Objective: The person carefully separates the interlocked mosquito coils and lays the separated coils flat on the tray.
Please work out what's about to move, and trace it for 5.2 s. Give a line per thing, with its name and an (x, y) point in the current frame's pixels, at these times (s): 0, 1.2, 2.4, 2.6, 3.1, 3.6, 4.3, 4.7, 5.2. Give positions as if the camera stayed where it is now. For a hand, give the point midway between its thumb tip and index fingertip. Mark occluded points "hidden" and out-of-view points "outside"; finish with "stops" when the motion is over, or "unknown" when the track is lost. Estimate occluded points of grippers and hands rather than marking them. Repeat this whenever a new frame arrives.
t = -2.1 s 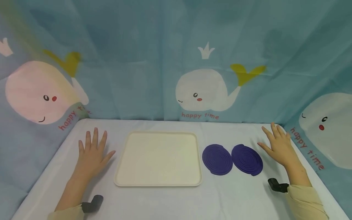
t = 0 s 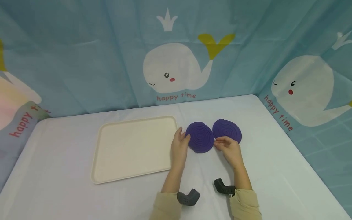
purple interlocked mosquito coil pair: (200, 137) (196, 135) (167, 131) (165, 134) (164, 136) (163, 137) (164, 138) (166, 133) (167, 134)
left hand: (182, 132) (186, 133) (157, 132) (154, 133) stops
right hand: (213, 143) (205, 139) (169, 130) (165, 132) (163, 135) (163, 138) (164, 139) (166, 133) (165, 134)

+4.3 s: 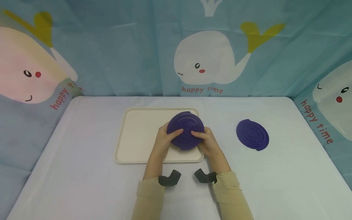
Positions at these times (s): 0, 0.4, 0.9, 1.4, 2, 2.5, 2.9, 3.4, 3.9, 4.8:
purple interlocked mosquito coil pair: (186, 130) (188, 126) (188, 126) (187, 127) (187, 128) (188, 127) (188, 127) (184, 126) (179, 125) (178, 126)
left hand: (178, 126) (178, 125) (179, 126) (178, 126) (178, 126) (178, 125) (178, 124) (174, 123) (168, 121) (168, 123)

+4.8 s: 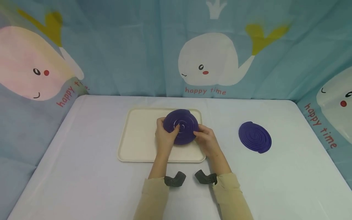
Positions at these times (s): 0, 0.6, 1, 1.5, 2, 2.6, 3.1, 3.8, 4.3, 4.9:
purple interlocked mosquito coil pair: (181, 126) (184, 128) (187, 127) (188, 126) (188, 125) stops
right hand: (189, 129) (189, 130) (193, 129) (194, 127) (195, 125) (199, 123) (200, 123) (196, 123) (198, 124) (199, 124)

